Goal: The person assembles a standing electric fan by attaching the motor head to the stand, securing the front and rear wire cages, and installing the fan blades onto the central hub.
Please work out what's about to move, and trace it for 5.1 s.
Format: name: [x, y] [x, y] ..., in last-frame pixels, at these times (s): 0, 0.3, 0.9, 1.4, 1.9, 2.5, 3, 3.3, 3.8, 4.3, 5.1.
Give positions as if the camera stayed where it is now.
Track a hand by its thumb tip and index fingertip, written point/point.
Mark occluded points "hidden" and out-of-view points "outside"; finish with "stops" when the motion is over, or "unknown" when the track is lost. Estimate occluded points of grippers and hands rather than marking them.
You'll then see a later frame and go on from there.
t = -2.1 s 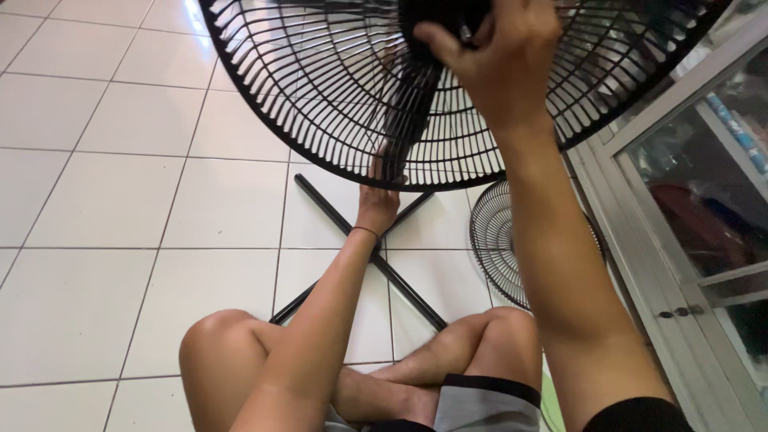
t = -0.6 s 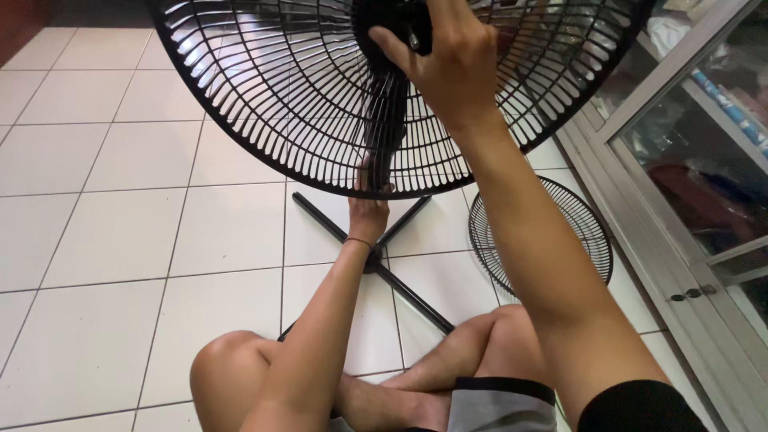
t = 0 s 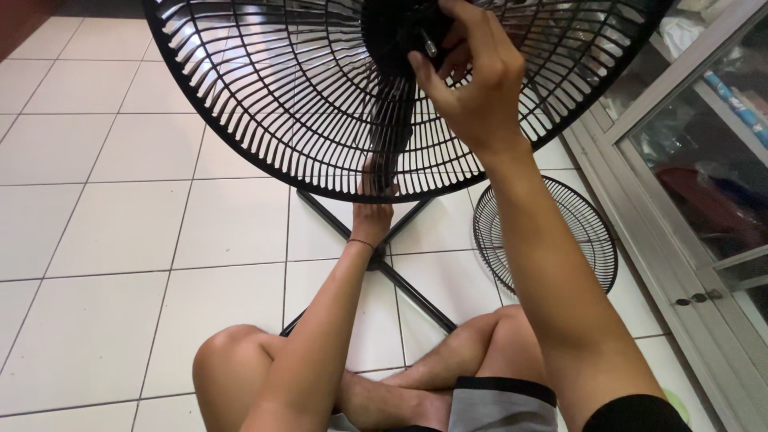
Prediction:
black plastic grille lock nut: [422, 34] [424, 37] [422, 36] [423, 24] [441, 32] [454, 20] [426, 35] [426, 35] [419, 28] [414, 29] [420, 21]
left hand: [390, 190]/[394, 180] [393, 189]/[389, 167] [390, 188]/[389, 167] [389, 193]/[390, 177] [403, 187]/[395, 166] [403, 182]/[391, 160] [401, 270]/[391, 260] [457, 139]/[420, 99] [470, 35]/outside [438, 54]/outside outside
right hand: [416, 51]/[443, 4] [458, 27]/[468, 12] [426, 52]/[420, 9] [408, 35]/outside [420, 46]/outside outside/[454, 40] [404, 282]/[417, 292] [420, 259]/[427, 272] [441, 230]/[447, 246] [456, 166]/[469, 186] [419, 53]/outside

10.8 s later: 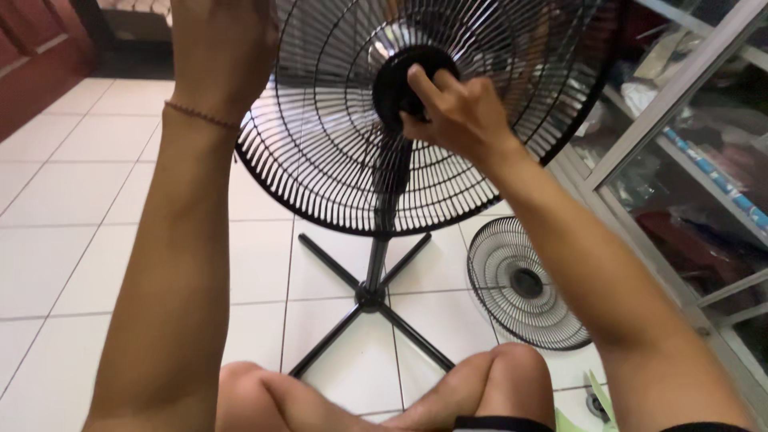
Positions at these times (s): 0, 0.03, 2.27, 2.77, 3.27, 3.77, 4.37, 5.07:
green three-blade fan propeller: [602, 408] [602, 408] [602, 408] [602, 408] [602, 408] [602, 408] [647, 404] [666, 277]
right hand: [406, 113]/[417, 69] [403, 112]/[417, 66] [407, 105]/[439, 73] [409, 105]/[447, 70] [440, 246]/[448, 233] [489, 283]/[494, 283] outside/[625, 414] [690, 329]/[698, 306]

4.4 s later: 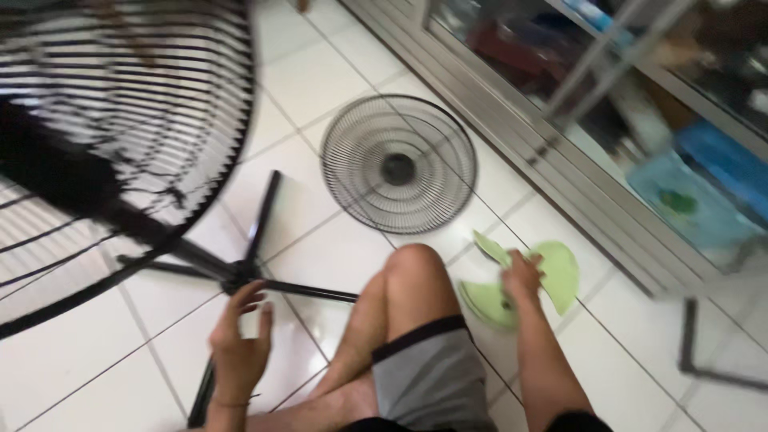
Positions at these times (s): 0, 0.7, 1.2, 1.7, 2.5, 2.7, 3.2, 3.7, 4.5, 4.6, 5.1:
green three-blade fan propeller: [518, 271] [492, 210] [269, 396] [212, 401] hidden hidden hidden hidden hidden hidden hidden
left hand: [268, 303]/[259, 282] [246, 337]/[217, 318] [202, 385]/[119, 352] [133, 421]/[35, 412] [203, 418]/[80, 419] [159, 378]/[59, 370] [117, 263]/[59, 222] outside [29, 294]/outside [30, 295]/outside [39, 295]/outside
right hand: [505, 271]/[512, 249] [531, 224]/[535, 187] [366, 258]/[331, 226] [334, 242]/[280, 215] [310, 280]/[262, 209] [250, 306]/[226, 201] [37, 315]/[7, 202] outside outside outside outside

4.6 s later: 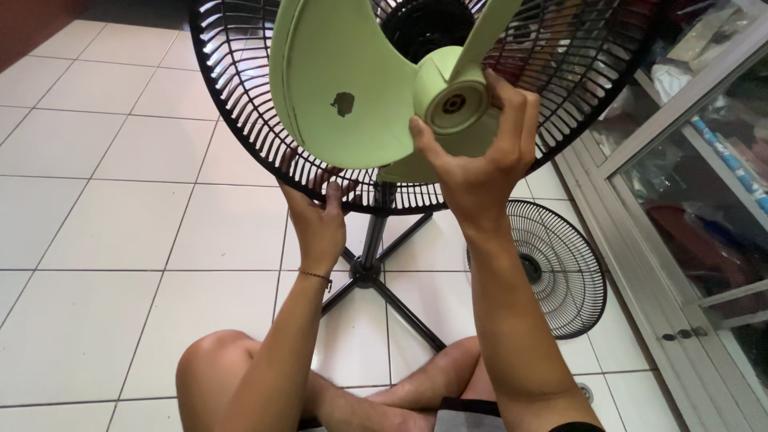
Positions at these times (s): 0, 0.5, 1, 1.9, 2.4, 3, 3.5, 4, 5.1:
green three-blade fan propeller: [451, 94] [455, 98] [453, 97] [591, 167] [557, 184] [490, 139] [455, 95] [447, 69] [425, 78]
left hand: [334, 184]/[294, 147] [336, 187]/[295, 151] [336, 188]/[295, 151] [342, 189]/[300, 153] [342, 189]/[302, 153] [334, 189]/[290, 152] [335, 186]/[293, 150] [335, 186]/[291, 149] [463, 284]/[451, 266]
right hand: [418, 120]/[486, 77] [419, 125]/[485, 84] [420, 124]/[487, 78] [618, 217]/[566, 153] [582, 195]/[554, 148] [474, 176]/[536, 125] [425, 123]/[486, 73] [412, 101]/[469, 34] [592, 327]/[599, 326]

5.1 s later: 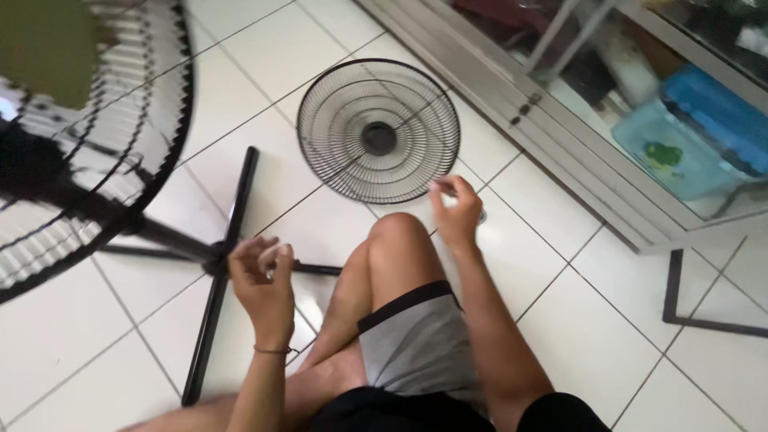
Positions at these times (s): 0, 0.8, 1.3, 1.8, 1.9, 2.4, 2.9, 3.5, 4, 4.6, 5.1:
green three-blade fan propeller: [42, 48] [42, 48] [42, 48] [42, 48] outside outside outside outside outside outside outside
small gray blade cap: [481, 216] [480, 228] [431, 163] [127, 161] [45, 147] outside outside outside outside outside outside
left hand: [283, 249]/[260, 240] [358, 257]/[348, 245] [216, 290]/[199, 284] outside outside outside outside outside outside outside outside
right hand: [434, 187]/[439, 181] [476, 229]/[485, 219] [419, 182]/[430, 158] [72, 233]/[64, 184] outside outside outside outside outside outside outside

